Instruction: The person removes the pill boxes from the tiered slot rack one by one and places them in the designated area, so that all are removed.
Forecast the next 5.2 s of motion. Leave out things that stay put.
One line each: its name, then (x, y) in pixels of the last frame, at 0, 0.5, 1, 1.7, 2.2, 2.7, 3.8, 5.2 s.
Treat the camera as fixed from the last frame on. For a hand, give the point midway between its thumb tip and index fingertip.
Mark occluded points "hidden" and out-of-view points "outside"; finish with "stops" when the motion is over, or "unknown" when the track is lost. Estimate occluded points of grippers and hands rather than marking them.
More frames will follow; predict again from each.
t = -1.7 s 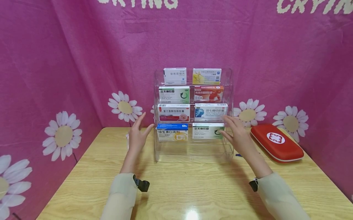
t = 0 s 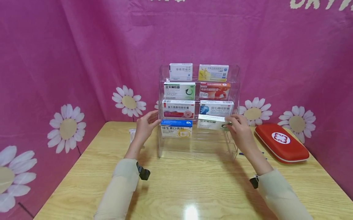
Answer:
white and green pill box: (213, 123) (205, 123) (186, 136) (167, 154) (159, 163) (156, 168) stops
right hand: (227, 121) (220, 123) (201, 136) (180, 151) (171, 158) (169, 161) (170, 162) (189, 129)

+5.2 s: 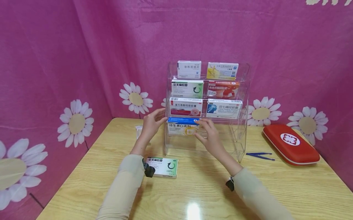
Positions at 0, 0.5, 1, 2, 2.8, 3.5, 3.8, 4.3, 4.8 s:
blue, white and orange vitamin D box: (183, 126) (183, 126) (183, 126) (192, 121) (196, 148) (197, 166) (198, 167) stops
right hand: (195, 127) (195, 124) (196, 124) (207, 123) (210, 145) (210, 159) (212, 159) (210, 162) (212, 158)

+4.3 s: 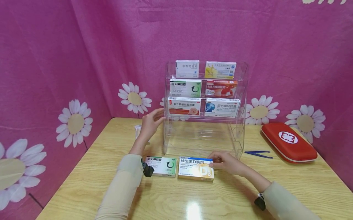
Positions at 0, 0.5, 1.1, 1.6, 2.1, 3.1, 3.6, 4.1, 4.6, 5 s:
white pill box with blue head picture: (222, 108) (222, 108) (222, 108) (222, 108) (221, 107) (222, 102) (223, 103) (203, 134) (182, 168) (174, 184)
right hand: (208, 160) (211, 157) (226, 123) (233, 105) (232, 106) (236, 101) (237, 105) (218, 133) (197, 160) (189, 172)

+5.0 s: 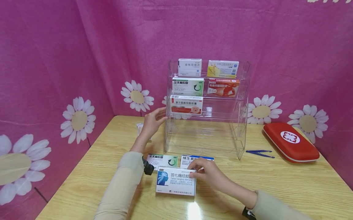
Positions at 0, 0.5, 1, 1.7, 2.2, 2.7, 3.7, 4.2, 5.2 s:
white pill box with blue head picture: (176, 182) (166, 187) (157, 188) stops
white and red pill box: (186, 105) (186, 105) (186, 105) (186, 105) (186, 105) (186, 105) (186, 105) (192, 101) (196, 144)
right hand: (191, 170) (181, 175) (173, 176) (170, 176) (174, 162) (190, 124) (198, 102) (207, 100) (213, 144)

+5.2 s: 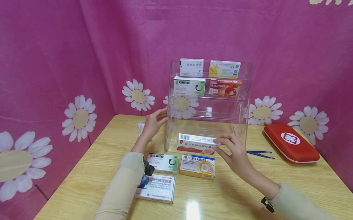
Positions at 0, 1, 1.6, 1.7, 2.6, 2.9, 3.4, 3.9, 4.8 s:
white and red pill box: (197, 144) (198, 189) (197, 192) stops
red-orange pill box: (225, 88) (225, 88) (225, 88) (225, 88) (225, 88) (225, 88) (224, 87) (226, 81) (233, 123)
right hand: (215, 144) (213, 180) (211, 182) (211, 182) (232, 106) (236, 87) (233, 85) (236, 79) (247, 123)

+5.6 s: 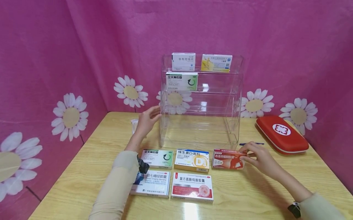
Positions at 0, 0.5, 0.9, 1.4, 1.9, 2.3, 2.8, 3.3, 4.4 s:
white and green pill box: (182, 81) (182, 81) (182, 81) (182, 81) (182, 81) (182, 81) (182, 81) (182, 83) (195, 72)
right hand: (239, 154) (238, 155) (236, 156) (236, 157) (231, 137) (218, 112) (205, 87) (195, 81) (210, 74)

